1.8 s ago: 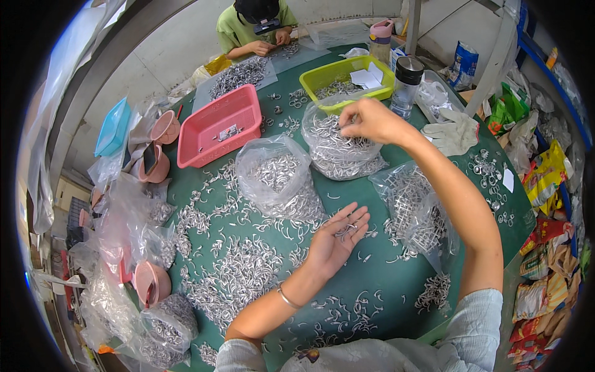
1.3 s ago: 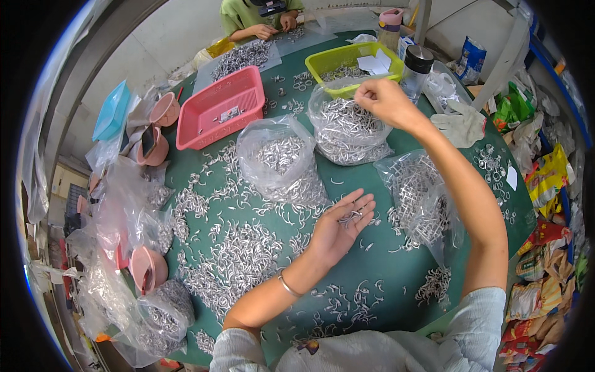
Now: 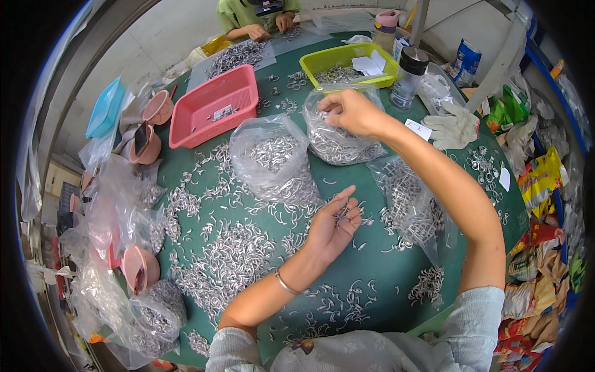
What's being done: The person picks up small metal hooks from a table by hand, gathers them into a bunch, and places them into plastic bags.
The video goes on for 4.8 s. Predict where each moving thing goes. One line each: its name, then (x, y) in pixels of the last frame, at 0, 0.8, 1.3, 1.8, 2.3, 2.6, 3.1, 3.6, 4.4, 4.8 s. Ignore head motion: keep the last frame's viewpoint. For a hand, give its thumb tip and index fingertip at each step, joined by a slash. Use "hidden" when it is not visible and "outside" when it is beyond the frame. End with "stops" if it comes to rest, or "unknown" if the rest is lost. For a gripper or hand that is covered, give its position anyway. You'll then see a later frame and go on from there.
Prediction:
bunch of small metal hooks: (342, 213) hidden hidden hidden hidden hidden hidden hidden (346, 191) (342, 188)
left hand: (347, 199)/(353, 187) (314, 162)/(316, 148) (305, 162)/(312, 142) (304, 164)/(306, 140) (310, 158)/(305, 141) (315, 156)/(308, 137) (318, 153)/(308, 124) (329, 202)/(337, 185) (348, 175)/(360, 170) (340, 167)/(352, 162)
right hand: (330, 120)/(325, 108) (357, 150)/(344, 141) (367, 165)/(347, 148) (343, 129)/(342, 118) (349, 116)/(349, 109) (360, 114)/(359, 100) (375, 142)/(360, 123) (380, 117)/(377, 112) (375, 110)/(375, 106) (358, 150)/(353, 145)

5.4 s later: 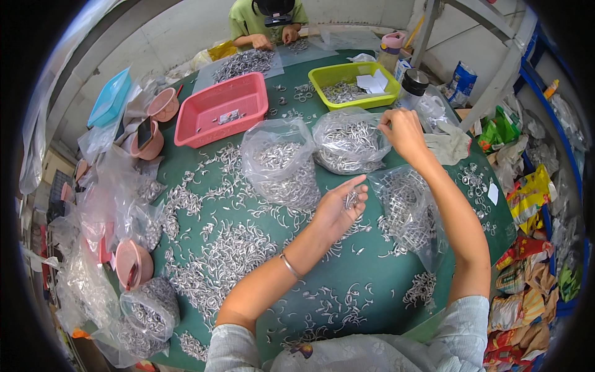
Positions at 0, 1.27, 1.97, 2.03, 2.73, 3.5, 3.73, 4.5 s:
bunch of small metal hooks: (351, 199) (347, 199) (355, 204) (354, 204) (339, 207) (335, 211) (333, 212) (331, 215)
left hand: (354, 182)/(363, 177) (345, 180)/(356, 177) (360, 180)/(366, 186) (358, 181)/(364, 187) (341, 188)/(348, 189) (340, 193)/(347, 193) (337, 193)/(345, 193) (331, 198)/(344, 194)
right hand: (382, 129)/(385, 127) (370, 142)/(374, 141) (355, 135)/(354, 119) (349, 141)/(347, 123) (350, 136)/(345, 123) (357, 120)/(346, 108) (370, 113)/(365, 104) (372, 118)/(369, 115)

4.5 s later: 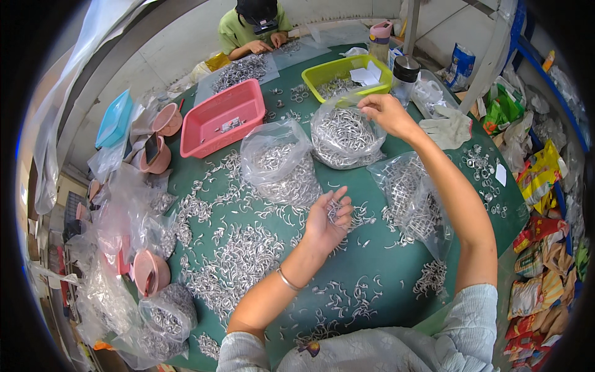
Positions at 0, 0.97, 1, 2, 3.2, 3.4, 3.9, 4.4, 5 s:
bunch of small metal hooks: (333, 210) (307, 371) outside (335, 356) (347, 357) (344, 359) (336, 366) stops
clear plastic bag of metal hooks: (347, 133) (349, 159) stops
left hand: (332, 193)/(344, 188) (298, 358)/(310, 359) (303, 360)/(317, 359) (329, 344)/(349, 340) (343, 345)/(362, 342) (343, 347)/(362, 343) (339, 357)/(350, 351) (336, 355)/(346, 355) (336, 353)/(345, 359)
right hand: (364, 110)/(362, 107) (348, 338)/(342, 328) (346, 339)/(340, 328) (343, 338)/(340, 332) (354, 357)/(346, 356) (354, 351)/(349, 345) (338, 338)/(334, 328) (347, 319)/(345, 316) (328, 335)/(328, 334)

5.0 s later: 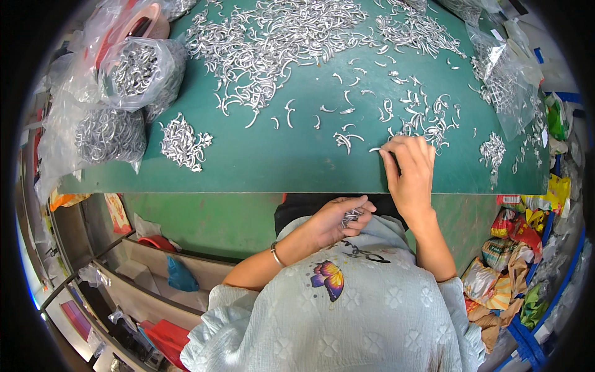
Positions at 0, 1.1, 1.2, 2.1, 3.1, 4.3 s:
bunch of small metal hooks: (351, 217) (347, 211) (347, 210) (351, 209) (352, 213) (381, 223)
left hand: (363, 196)/(372, 211) (360, 194)/(365, 206) (360, 192)/(365, 205) (353, 189)/(374, 196) (364, 198)/(375, 203) (399, 207)/(403, 219)
right hand: (381, 154)/(385, 149) (358, 147)/(358, 136) (362, 146)/(361, 136) (358, 170)/(362, 150) (451, 119)/(453, 109) (434, 145)/(443, 138)

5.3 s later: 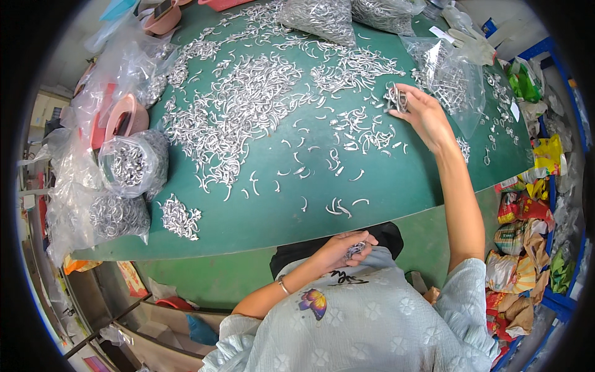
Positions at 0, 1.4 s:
bunch of small metal hooks: (355, 249) (348, 262)
small clump of curved metal hooks: (397, 99) (398, 121)
left hand: (367, 232)/(374, 245) (361, 246)/(368, 262)
right hand: (406, 93)/(394, 88) (376, 176)/(369, 174)

